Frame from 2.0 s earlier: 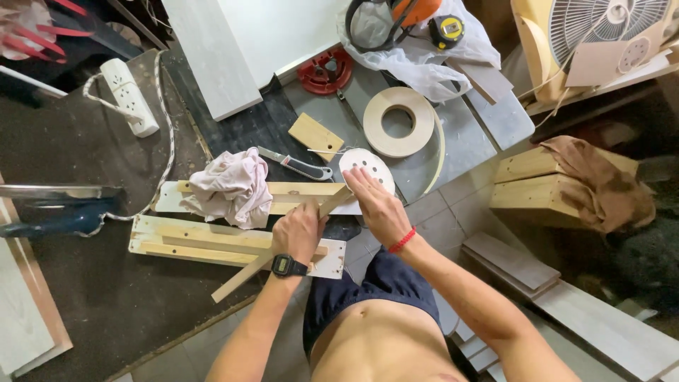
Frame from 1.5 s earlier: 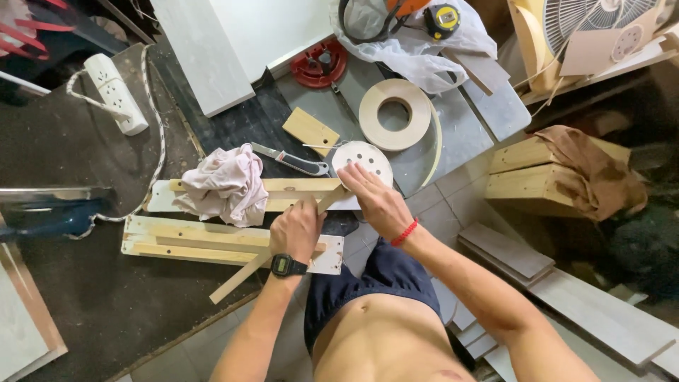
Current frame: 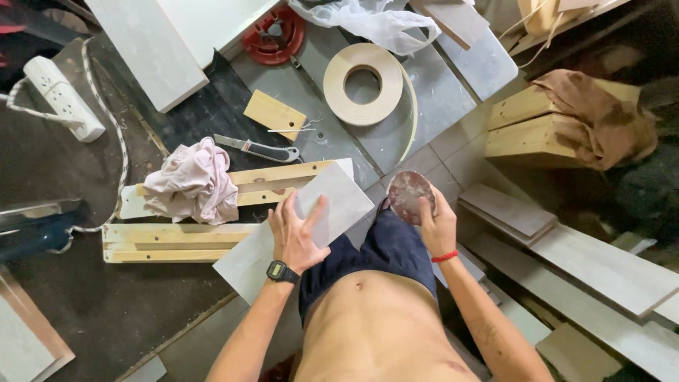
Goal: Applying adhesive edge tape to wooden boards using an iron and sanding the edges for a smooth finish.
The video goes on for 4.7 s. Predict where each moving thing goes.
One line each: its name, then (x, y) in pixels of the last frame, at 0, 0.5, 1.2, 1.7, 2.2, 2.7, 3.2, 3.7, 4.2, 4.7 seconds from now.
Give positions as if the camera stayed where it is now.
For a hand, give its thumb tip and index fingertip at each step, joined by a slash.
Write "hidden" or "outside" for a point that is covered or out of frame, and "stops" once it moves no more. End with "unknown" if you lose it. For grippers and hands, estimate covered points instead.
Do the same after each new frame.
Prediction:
round sanding disc: (410, 196) (365, 194) (373, 193) (375, 190) (370, 185) (359, 173) (381, 199) (454, 200) (459, 123) (447, 98)
short grey laminated board: (292, 233) (284, 225) (282, 222) (286, 218) (284, 218) (285, 222) (291, 219) (296, 226) (294, 231) (290, 229)
left hand: (323, 247)/(324, 198) (327, 242)/(304, 187) (326, 240)/(303, 184) (327, 238)/(306, 181) (329, 238)/(306, 183) (331, 237)/(307, 183) (334, 243)/(309, 187) (357, 225)/(367, 181) (366, 200)/(348, 170) (384, 206)/(390, 205)
right hand: (423, 198)/(424, 183) (365, 211)/(356, 191) (367, 207)/(354, 185) (367, 204)/(355, 181) (362, 202)/(350, 178) (349, 185)/(336, 163) (373, 217)/(356, 196) (454, 210)/(454, 187) (457, 144)/(451, 122) (423, 120)/(422, 87)

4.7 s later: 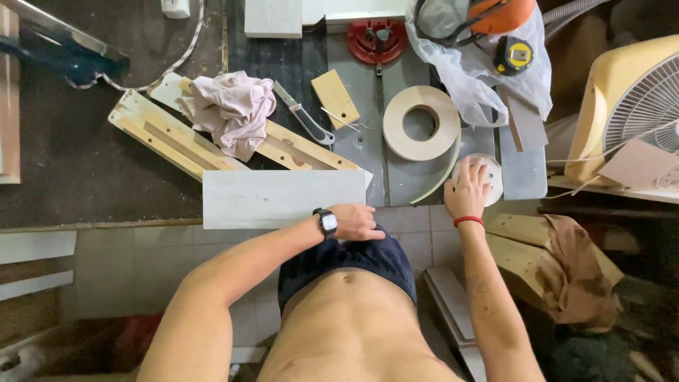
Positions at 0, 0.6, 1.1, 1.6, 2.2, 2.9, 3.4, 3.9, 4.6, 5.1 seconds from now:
short grey laminated board: (284, 198) (282, 201) (272, 196) (277, 199) (259, 148) (368, 95) (359, 140) (239, 193) (133, 206) (179, 173)
white jig with wooden rails: (180, 142) (180, 142) (180, 142) (180, 142) (180, 142) (180, 142) (203, 163) (178, 165) (212, 178) (212, 178)
left hand: (374, 231)/(380, 233) (369, 182)/(366, 179) (315, 183)/(317, 174) (202, 195)/(202, 186) (181, 205)/(193, 187) (280, 171)/(304, 158) (239, 216)/(250, 177) (233, 197)/(232, 191) (41, 162)/(69, 174) (93, 137)/(105, 152)
right hand: (449, 183)/(465, 156) (362, 228)/(355, 225) (351, 225)/(349, 229) (334, 221)/(331, 223) (305, 172)/(287, 153) (384, 101)/(362, 112) (382, 114)/(343, 149) (255, 186)/(242, 199) (219, 213)/(215, 217) (251, 202)/(256, 197)

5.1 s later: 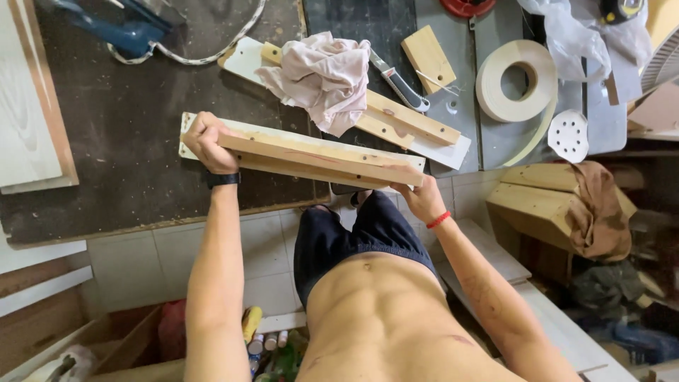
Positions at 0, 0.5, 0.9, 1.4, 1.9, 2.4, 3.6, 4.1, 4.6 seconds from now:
short grey laminated board: (315, 157) (321, 166) (330, 171) stops
grey laminated board: outside outside outside outside outside outside (448, 110) (392, 100) (382, 106)
pale pink cloth: (320, 79) (320, 79) (320, 79) (343, 83) (442, 83) (458, 87) stops
left hand: (211, 124)/(219, 140) (218, 139)/(228, 151) (252, 118)/(253, 109) (336, 68)/(345, 49) (432, 112)/(425, 78) (341, 207)/(336, 195) (310, 86)/(314, 72) (299, 70)/(295, 59) (295, 77)/(294, 66)
right hand: (385, 181)/(386, 175) (392, 180)/(396, 166) (439, 172)/(432, 149) (432, 122)/(430, 91) (453, 70)/(453, 46) outside (573, 160)/(574, 139) (473, 138)/(475, 119) (457, 145)/(458, 131)

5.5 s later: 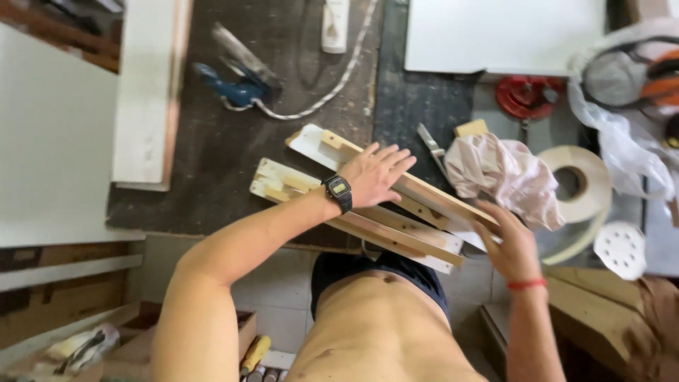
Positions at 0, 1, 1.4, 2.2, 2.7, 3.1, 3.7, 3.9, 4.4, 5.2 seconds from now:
roll of edge tape: (573, 184) (573, 184) (573, 184) (570, 182) outside (577, 302) (475, 261) (463, 274) (467, 281) (573, 309)
left hand: (401, 199)/(414, 158) (429, 232)/(446, 189) (363, 184)/(363, 142) (356, 160)/(342, 134) (383, 200)/(382, 191) (511, 273)/(530, 242) (461, 267)/(478, 230) (395, 220)/(432, 221) (373, 242)/(377, 213) (451, 286)/(465, 240)
right hand: (472, 227)/(477, 205) (432, 221)/(459, 184) (483, 243)/(509, 211) (576, 189)/(606, 194) outside (631, 327)/outside (547, 302)/(500, 270) (520, 300)/(480, 282) (487, 298)/(460, 282) (611, 331)/(575, 304)

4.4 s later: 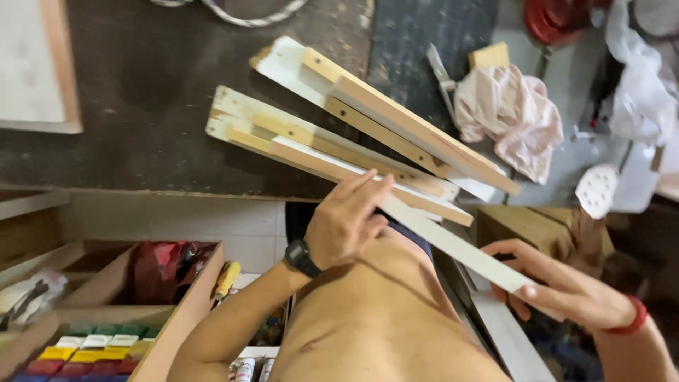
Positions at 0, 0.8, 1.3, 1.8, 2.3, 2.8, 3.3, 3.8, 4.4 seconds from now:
roll of edge tape: (509, 278) (581, 283) (587, 279) (530, 286) (510, 280) (501, 235) (499, 218) (499, 216) (486, 214)
left hand: (386, 219)/(388, 180) (447, 241)/(471, 197) (391, 212)/(419, 184) (380, 212)/(392, 197) (384, 218)/(386, 218) (286, 156)/(281, 152) (256, 137)/(253, 137) (263, 144)/(254, 139) (271, 145)/(268, 143)
right hand: (520, 287)/(478, 257) (618, 301)/(574, 264) (624, 296)/(574, 254) (574, 333)/(521, 271) (551, 329)/(494, 262) (491, 247)/(474, 226) (484, 225)/(479, 216) (484, 225)/(467, 204) (479, 226)/(466, 202)

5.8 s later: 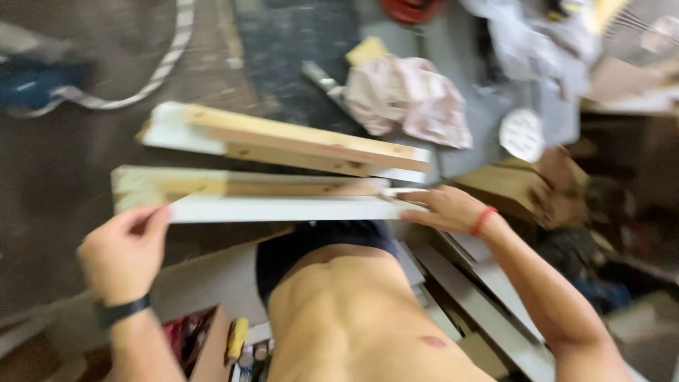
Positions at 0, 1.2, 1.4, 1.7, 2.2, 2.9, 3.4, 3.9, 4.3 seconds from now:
left hand: (165, 209)/(158, 211) (169, 208)/(158, 210) (169, 209)/(159, 211) (170, 212)/(160, 216) (168, 213)/(161, 218) (167, 214)/(159, 217) (169, 207)/(170, 215) (172, 198)/(166, 216) (173, 208)/(171, 221)

